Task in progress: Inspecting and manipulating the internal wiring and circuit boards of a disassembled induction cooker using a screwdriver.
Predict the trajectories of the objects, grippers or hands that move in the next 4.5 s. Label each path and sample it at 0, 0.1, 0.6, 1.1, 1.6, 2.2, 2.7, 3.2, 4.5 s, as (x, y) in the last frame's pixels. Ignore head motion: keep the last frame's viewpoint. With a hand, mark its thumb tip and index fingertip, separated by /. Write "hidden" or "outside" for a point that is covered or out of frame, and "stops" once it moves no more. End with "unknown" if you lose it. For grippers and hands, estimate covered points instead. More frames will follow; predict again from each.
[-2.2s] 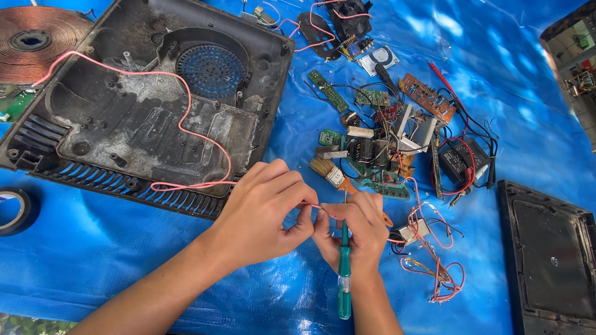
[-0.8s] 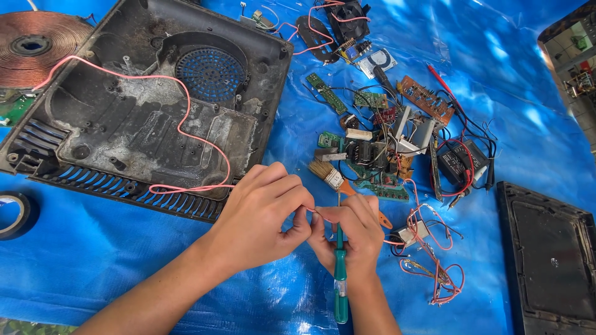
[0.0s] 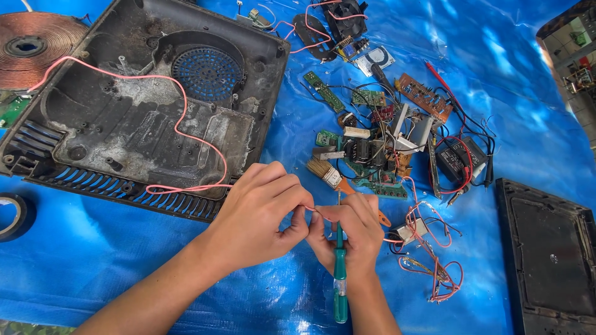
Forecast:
green tester screwdriver: (340, 268) (339, 268) (340, 268) (341, 268) (341, 269) (342, 269) (342, 269) (354, 262) (352, 251)
long pink wire: (224, 163) (225, 161) (226, 161) (226, 160) (229, 161) (229, 161) (230, 162) (230, 163) (242, 165)
left hand: (304, 212)/(304, 209) (301, 212)/(302, 211) (304, 212)/(305, 211) (302, 212)/(305, 211) (302, 211)/(305, 210) (303, 211)/(306, 212) (305, 211)/(307, 212) (310, 204)/(313, 190) (304, 219)/(320, 185)
right hand: (311, 216)/(318, 216) (311, 216)/(315, 217) (310, 215)/(316, 216) (314, 217)/(317, 217) (312, 215)/(318, 217) (313, 215)/(318, 218) (313, 215)/(320, 217) (323, 211)/(329, 211) (328, 199)/(330, 196)

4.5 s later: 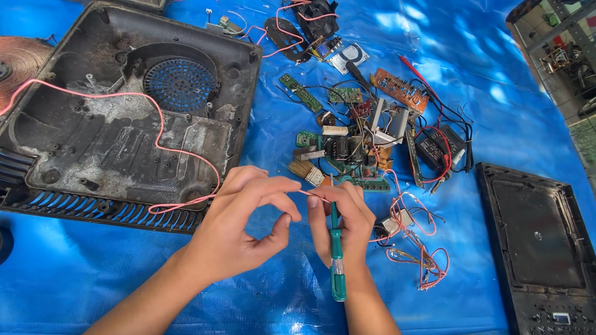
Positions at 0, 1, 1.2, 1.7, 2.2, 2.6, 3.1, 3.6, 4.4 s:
green tester screwdriver: (336, 248) (327, 260) (330, 262) (333, 264) (343, 263) (343, 263) (349, 264) (354, 264) (358, 265)
left hand: (285, 220)/(295, 186) (287, 223)/(312, 193) (286, 229)/(310, 201) (290, 231)/(307, 213) (293, 232)/(305, 216) (292, 235)/(301, 226) (296, 241)/(306, 225) (296, 244)/(308, 234) (300, 249)/(313, 236)
right hand: (309, 198)/(310, 195) (297, 218)/(296, 211) (298, 221)/(300, 216) (299, 224)/(303, 223) (302, 227)/(301, 222) (302, 229)/(305, 227) (306, 231)/(307, 229) (305, 237)/(305, 234) (308, 238)/(308, 239)

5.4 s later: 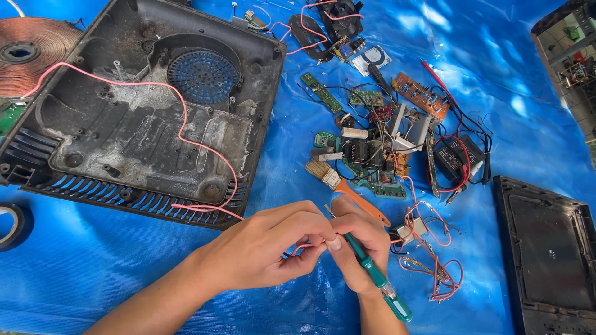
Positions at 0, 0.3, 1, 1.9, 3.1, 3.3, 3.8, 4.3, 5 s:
green tester screwdriver: (374, 271) (376, 270) (354, 262) (347, 258) (354, 262) (357, 261) (360, 263) (356, 263) (347, 270)
left hand: (317, 251)/(330, 238) (320, 245)/(329, 226) (308, 220)/(319, 179) (301, 217)/(315, 172) (305, 225)/(314, 182) (307, 229)/(314, 188) (306, 229)/(316, 176) (306, 232)/(314, 183) (311, 231)/(314, 176)
right hand: (324, 242)/(324, 243) (327, 237)/(327, 236) (319, 218)/(321, 212) (311, 217)/(316, 214) (311, 219)/(316, 220) (313, 222)/(317, 219) (317, 223)/(320, 221) (312, 221)/(316, 218) (311, 224)/(318, 221)

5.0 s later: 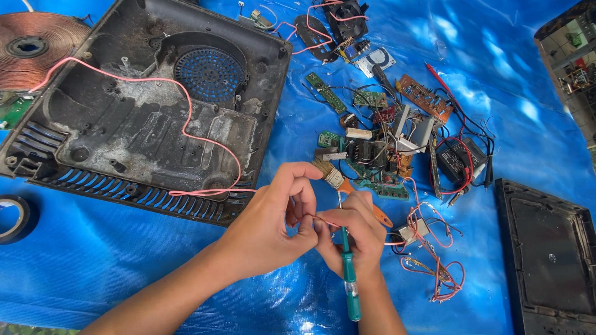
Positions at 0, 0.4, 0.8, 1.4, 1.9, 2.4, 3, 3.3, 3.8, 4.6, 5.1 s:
green tester screwdriver: (348, 268) (344, 271) (345, 270) (346, 271) (348, 271) (345, 268) (349, 268) (351, 269) (364, 268) (368, 268) (365, 263)
left hand: (314, 228)/(319, 174) (313, 227)/(317, 181) (312, 226)/(317, 181) (312, 225)/(317, 179) (310, 223)/(317, 180) (314, 226)/(319, 193) (313, 225)/(321, 186) (308, 219)/(318, 186) (313, 199)/(307, 154) (308, 189)/(319, 175) (317, 200)/(321, 185)
right hand: (314, 222)/(321, 219) (311, 225)/(320, 221) (313, 222)/(320, 219) (315, 222)/(322, 221) (317, 220)/(325, 219) (314, 220)/(321, 220) (319, 220)/(326, 217) (321, 220)/(327, 218) (334, 217)/(340, 219) (340, 217)/(344, 219) (335, 211)/(341, 206)

